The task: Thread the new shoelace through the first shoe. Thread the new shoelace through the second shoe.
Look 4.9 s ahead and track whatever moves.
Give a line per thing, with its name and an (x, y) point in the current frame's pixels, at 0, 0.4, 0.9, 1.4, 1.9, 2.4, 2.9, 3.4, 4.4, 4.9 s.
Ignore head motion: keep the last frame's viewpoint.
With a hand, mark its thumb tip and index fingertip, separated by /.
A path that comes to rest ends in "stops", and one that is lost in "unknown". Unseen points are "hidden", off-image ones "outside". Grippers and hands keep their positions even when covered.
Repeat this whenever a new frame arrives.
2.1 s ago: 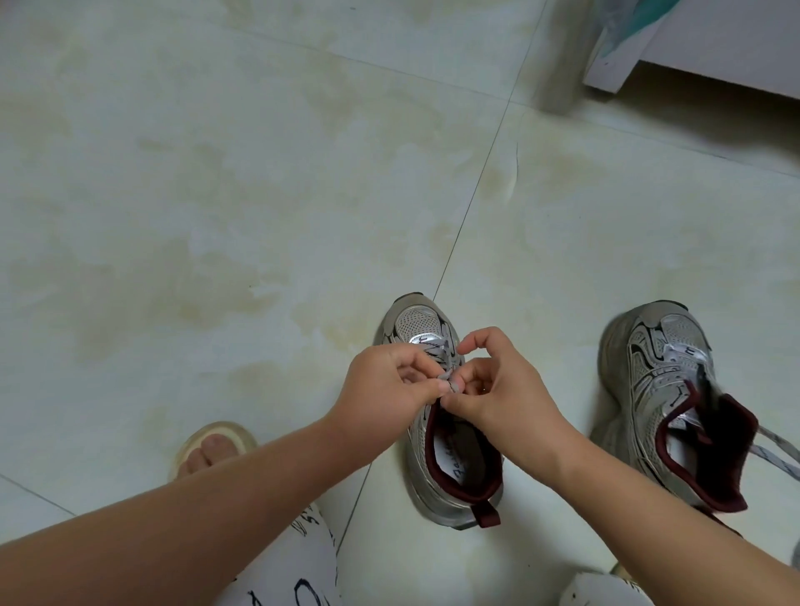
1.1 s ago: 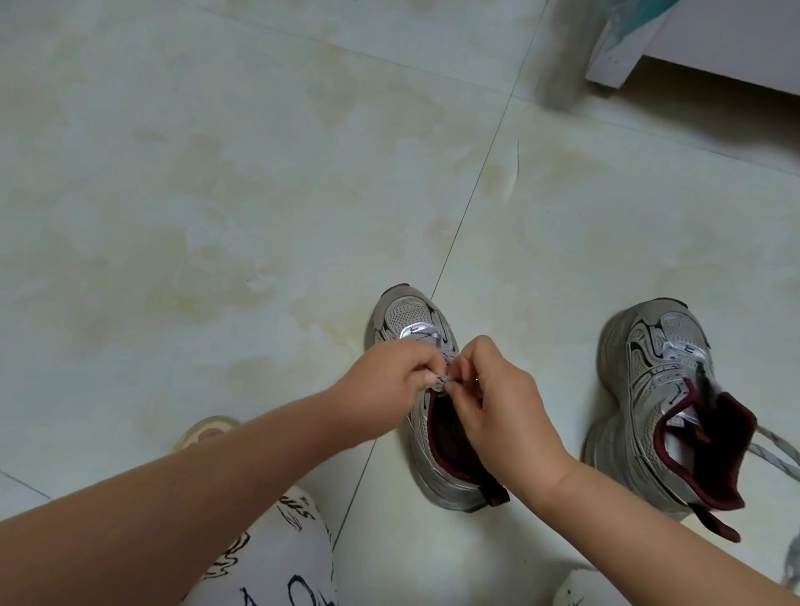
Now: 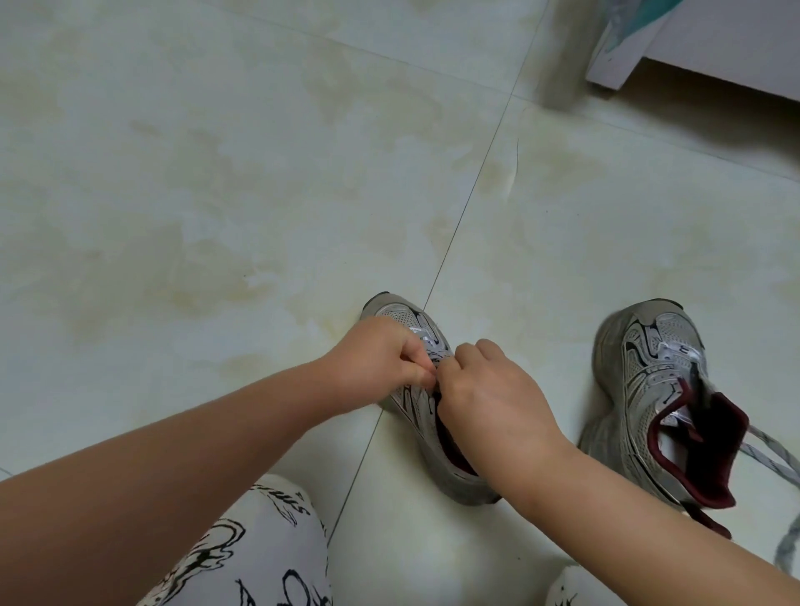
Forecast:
gray sneaker with maroon lining: (431, 402) (432, 403) (434, 404) (437, 394) (400, 302) (419, 285) stops
gray sneaker with maroon lining: (664, 406) (664, 406) (664, 406) (664, 406) (664, 406) (664, 406) (652, 415) (613, 412) stops
gray shoelace: (436, 365) (442, 374) (444, 374) (440, 366) (401, 260) stops
gray shoelace: (778, 465) (778, 465) (778, 465) (778, 465) (778, 465) (778, 465) outside hidden hidden hidden
left hand: (430, 382)/(434, 384) (433, 375)/(430, 374) (432, 360)/(428, 368) (443, 401)/(440, 343) (384, 282)/(388, 238) (615, 436)/(665, 416) (661, 478)/(645, 442) outside unknown
right hand: (474, 389)/(461, 410) (462, 396)/(469, 412) (461, 397)/(481, 412) (473, 413)/(490, 397) (427, 305)/(446, 308) outside/(776, 383) (790, 523)/(779, 511) outside unknown

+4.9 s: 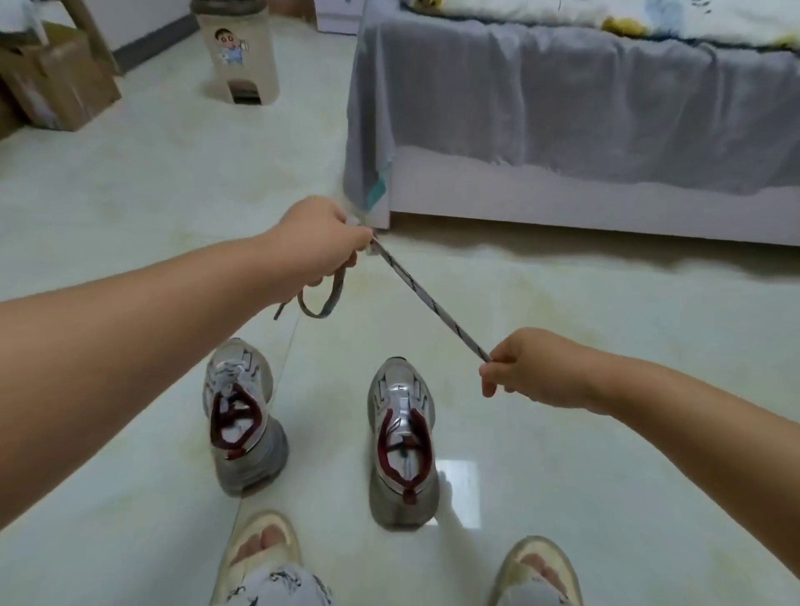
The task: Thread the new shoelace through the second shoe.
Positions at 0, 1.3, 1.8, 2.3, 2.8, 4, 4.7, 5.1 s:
gray shoelace: (400, 271) (412, 370) (414, 373) (417, 373) (401, 395) (391, 338) (392, 363) (391, 378)
left hand: (367, 228)/(367, 248) (404, 387)/(402, 382) (402, 384)/(400, 384) (397, 380)/(404, 383) (405, 390)/(404, 386) (396, 326)/(397, 305) (397, 358)/(401, 362) (379, 372)/(380, 380)
right hand: (477, 364)/(485, 397) (426, 387)/(432, 389) (415, 393)/(422, 393) (413, 398)/(425, 390) (407, 393)/(402, 396) (376, 349)/(379, 367) (384, 362)/(396, 365) (409, 378)/(401, 385)

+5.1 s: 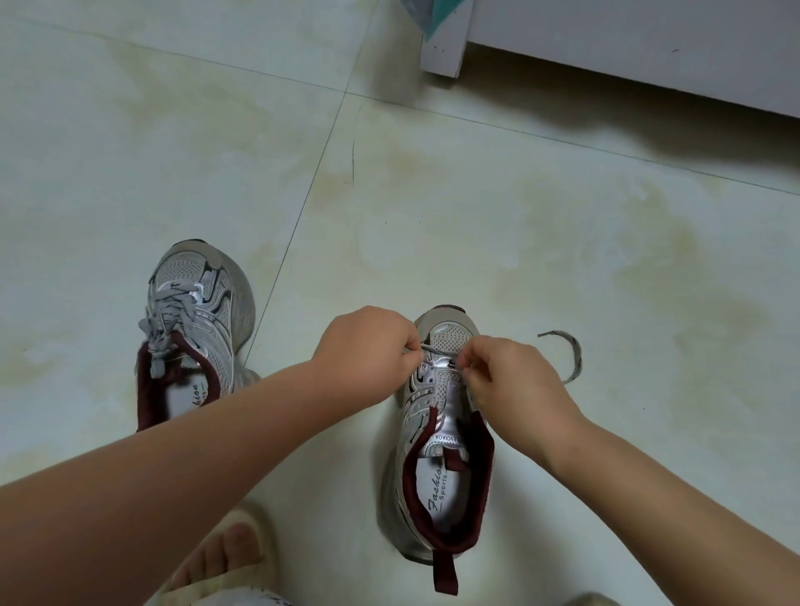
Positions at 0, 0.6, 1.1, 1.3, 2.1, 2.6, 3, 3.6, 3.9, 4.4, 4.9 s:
gray sneaker with maroon lining: (440, 437) (437, 436) (438, 434) (440, 434) (426, 429) (421, 429) (416, 427) (409, 582) (409, 582) (409, 582) (423, 437)
gray shoelace: (440, 354) (542, 377) (434, 356) (431, 356) (498, 330) (447, 369) (491, 378) (533, 285) (581, 367) (507, 445) (464, 371)
left hand: (420, 338)/(419, 346) (413, 335)/(415, 353) (429, 352)/(426, 358) (427, 357)/(425, 367) (418, 393)/(391, 336) (423, 392)/(431, 347) (416, 364)/(420, 306) (488, 256)/(486, 329) unknown
right hand: (470, 358)/(453, 363) (444, 367)/(444, 366) (440, 359)/(444, 352) (448, 359)/(442, 355) (700, 235)/(723, 242) (434, 370)/(457, 387) (468, 344)/(520, 379) (522, 309)/(506, 318) unknown

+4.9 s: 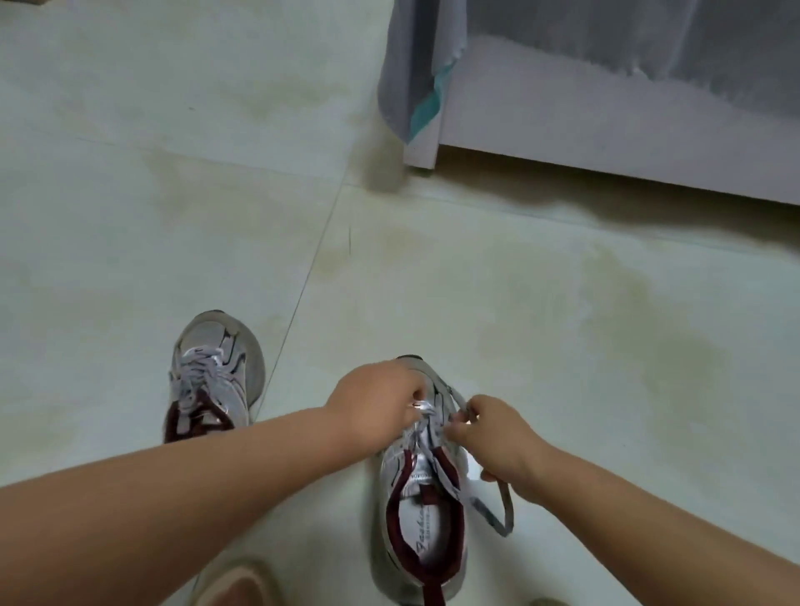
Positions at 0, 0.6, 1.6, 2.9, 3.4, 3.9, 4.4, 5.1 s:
gray shoelace: (452, 415) (448, 427) (436, 442) (427, 434) (415, 430) (407, 425) (434, 421) (448, 442)
left hand: (419, 397)/(416, 395) (410, 398)/(409, 397) (392, 405)/(403, 401) (407, 399)/(412, 394) (405, 385)/(409, 377) (404, 420)/(404, 405) (412, 419)/(409, 408) (421, 426)/(420, 431)
right hand: (445, 426)/(457, 432) (423, 435)/(444, 429) (484, 440)/(474, 431) (418, 421)/(424, 433) (424, 423)/(440, 430) (403, 432)/(400, 427) (449, 420)/(456, 421) (456, 414)/(444, 409)

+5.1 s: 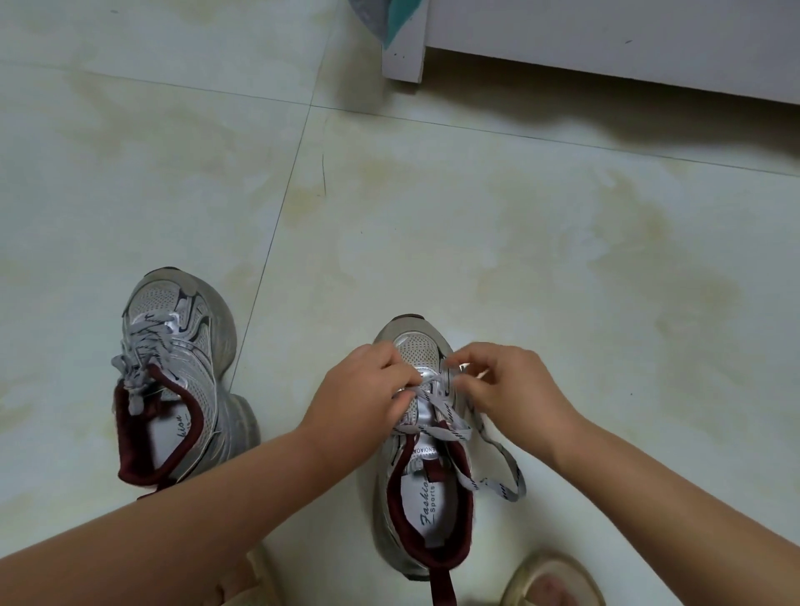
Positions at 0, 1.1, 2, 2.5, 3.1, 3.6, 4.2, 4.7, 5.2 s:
gray shoelace: (444, 406) (455, 399) (454, 385) (455, 394) (453, 396) (453, 394) (418, 397) (369, 366) (422, 396)
left hand: (413, 391)/(413, 395) (430, 397)/(437, 390) (432, 387)/(441, 384) (439, 389)/(434, 378) (434, 399)/(434, 376) (436, 377)/(439, 380) (393, 378)/(396, 378) (388, 292)/(395, 296) (285, 332)/(302, 341)
right hand: (453, 375)/(439, 371) (455, 354)/(462, 364) (460, 374)/(474, 382) (442, 401)/(460, 386) (438, 412)/(455, 387) (444, 401)/(460, 388) (439, 383)/(437, 366) (430, 467)/(407, 433) (524, 315)/(534, 345)

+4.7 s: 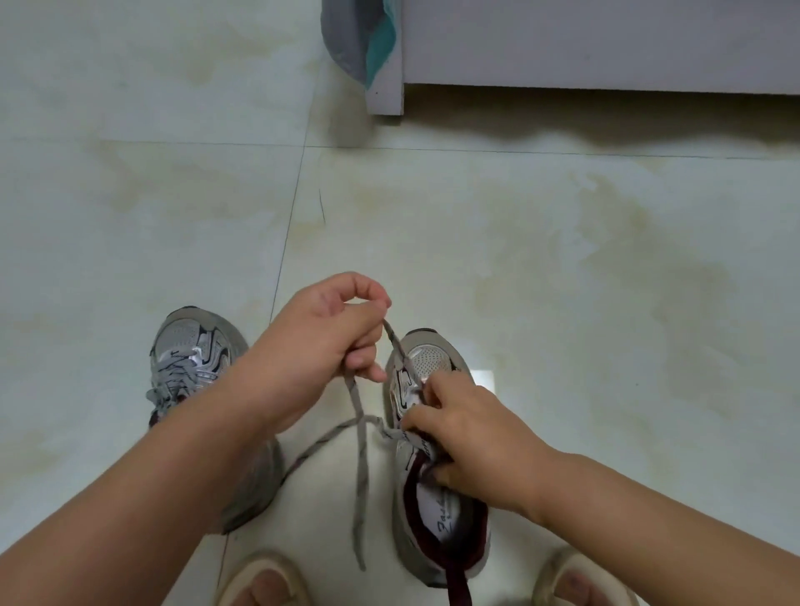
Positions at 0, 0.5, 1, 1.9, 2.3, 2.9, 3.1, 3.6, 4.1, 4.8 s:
gray shoelace: (375, 375) (426, 398) (483, 376) (466, 417) (451, 376) (446, 382) (448, 384) (449, 367) (452, 386) (431, 401)
left hand: (386, 307)/(391, 310) (297, 353)/(313, 361) (500, 298)/(487, 316) (467, 421)/(450, 402) (441, 373)/(449, 356) (446, 393)/(448, 385) (442, 393)/(446, 390) (458, 348)/(445, 339) (436, 424)/(423, 357) (414, 395)/(402, 394)
right hand: (444, 469)/(420, 439) (508, 314)/(518, 340) (531, 304)/(536, 340) (484, 359)/(488, 378) (486, 360)/(471, 358) (458, 382)/(454, 393) (455, 391)/(456, 396) (459, 402)/(432, 391) (477, 350)/(462, 364) (497, 356)/(509, 310)

